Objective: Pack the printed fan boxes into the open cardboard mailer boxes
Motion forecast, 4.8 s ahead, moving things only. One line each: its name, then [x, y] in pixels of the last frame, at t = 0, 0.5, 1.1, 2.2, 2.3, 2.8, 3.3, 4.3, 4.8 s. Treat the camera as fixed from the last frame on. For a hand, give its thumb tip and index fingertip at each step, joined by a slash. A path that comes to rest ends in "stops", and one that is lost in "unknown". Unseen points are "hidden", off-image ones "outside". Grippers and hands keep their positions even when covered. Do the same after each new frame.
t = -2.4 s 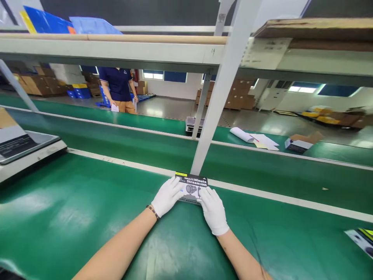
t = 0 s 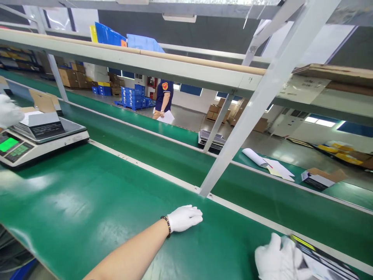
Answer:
printed fan box with cardboard flaps: [319, 261] hidden hidden hidden hidden outside stops
printed fan box with cardboard flaps: [43, 121] [43, 121] [43, 121] [143, 194] [172, 207] [203, 218] [203, 217] [197, 214] [203, 216]
left hand: [201, 219]/[206, 217] [199, 217]/[204, 216] [199, 216]/[201, 216] [164, 202]/[164, 202] [191, 226]/[186, 219] [210, 222]/[210, 219] [205, 219]/[210, 215] [179, 205]/[176, 188] [213, 237]/[211, 222]
right hand: [262, 240]/[260, 230] [198, 217]/[198, 211] [198, 218]/[195, 218] [197, 216]/[193, 213] [202, 213]/[198, 207] [209, 218]/[206, 206] [224, 216]/[215, 202] [205, 214]/[203, 208] [218, 204]/[223, 194]

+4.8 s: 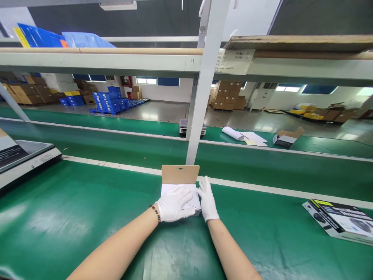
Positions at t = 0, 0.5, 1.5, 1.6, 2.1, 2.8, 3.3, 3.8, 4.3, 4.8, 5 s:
printed fan box with cardboard flaps: [181, 195] [180, 193] [185, 185] [184, 185] [185, 185] [185, 185] [185, 185] [185, 185] [186, 184] [184, 183] [205, 201]
left hand: [194, 210]/[194, 198] [194, 202]/[199, 193] [174, 187]/[175, 182] [174, 187]/[175, 181] [177, 187]/[170, 172] [174, 184]/[175, 179] [179, 187]/[175, 177] [175, 184]/[172, 174] [174, 185]/[172, 174] [174, 184]/[171, 173] [182, 193]/[187, 188]
right hand: [196, 182]/[203, 172] [196, 194]/[194, 191] [196, 190]/[194, 185] [196, 190]/[194, 186] [195, 190]/[193, 185] [195, 193]/[193, 186] [197, 192]/[192, 185] [194, 195]/[187, 189] [186, 193]/[182, 194] [186, 189]/[183, 186] [182, 197]/[183, 190]

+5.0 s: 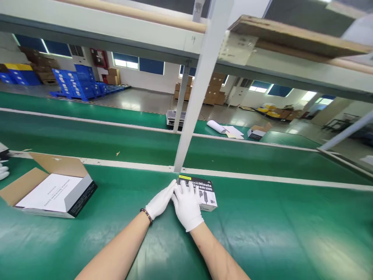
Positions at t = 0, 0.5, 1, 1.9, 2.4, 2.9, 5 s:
printed fan box with cardboard flaps: [52, 191] [50, 193] [158, 196] [174, 194] [174, 191] [175, 193] [175, 174]
left hand: [173, 188]/[177, 182] [88, 192]/[71, 186] [175, 205]/[172, 199] [159, 189]/[150, 175] [191, 204]/[186, 195] [187, 208]/[187, 198] [176, 183]/[177, 178]
right hand: [174, 192]/[174, 184] [233, 197]/[226, 190] [190, 191]/[186, 183] [184, 192]/[179, 184] [186, 185]/[189, 173] [190, 191]/[187, 190] unknown

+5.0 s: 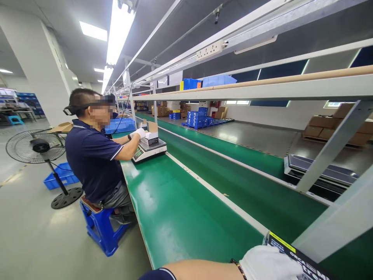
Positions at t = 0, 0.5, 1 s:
printed fan box with cardboard flaps: [294, 263] [301, 273] outside

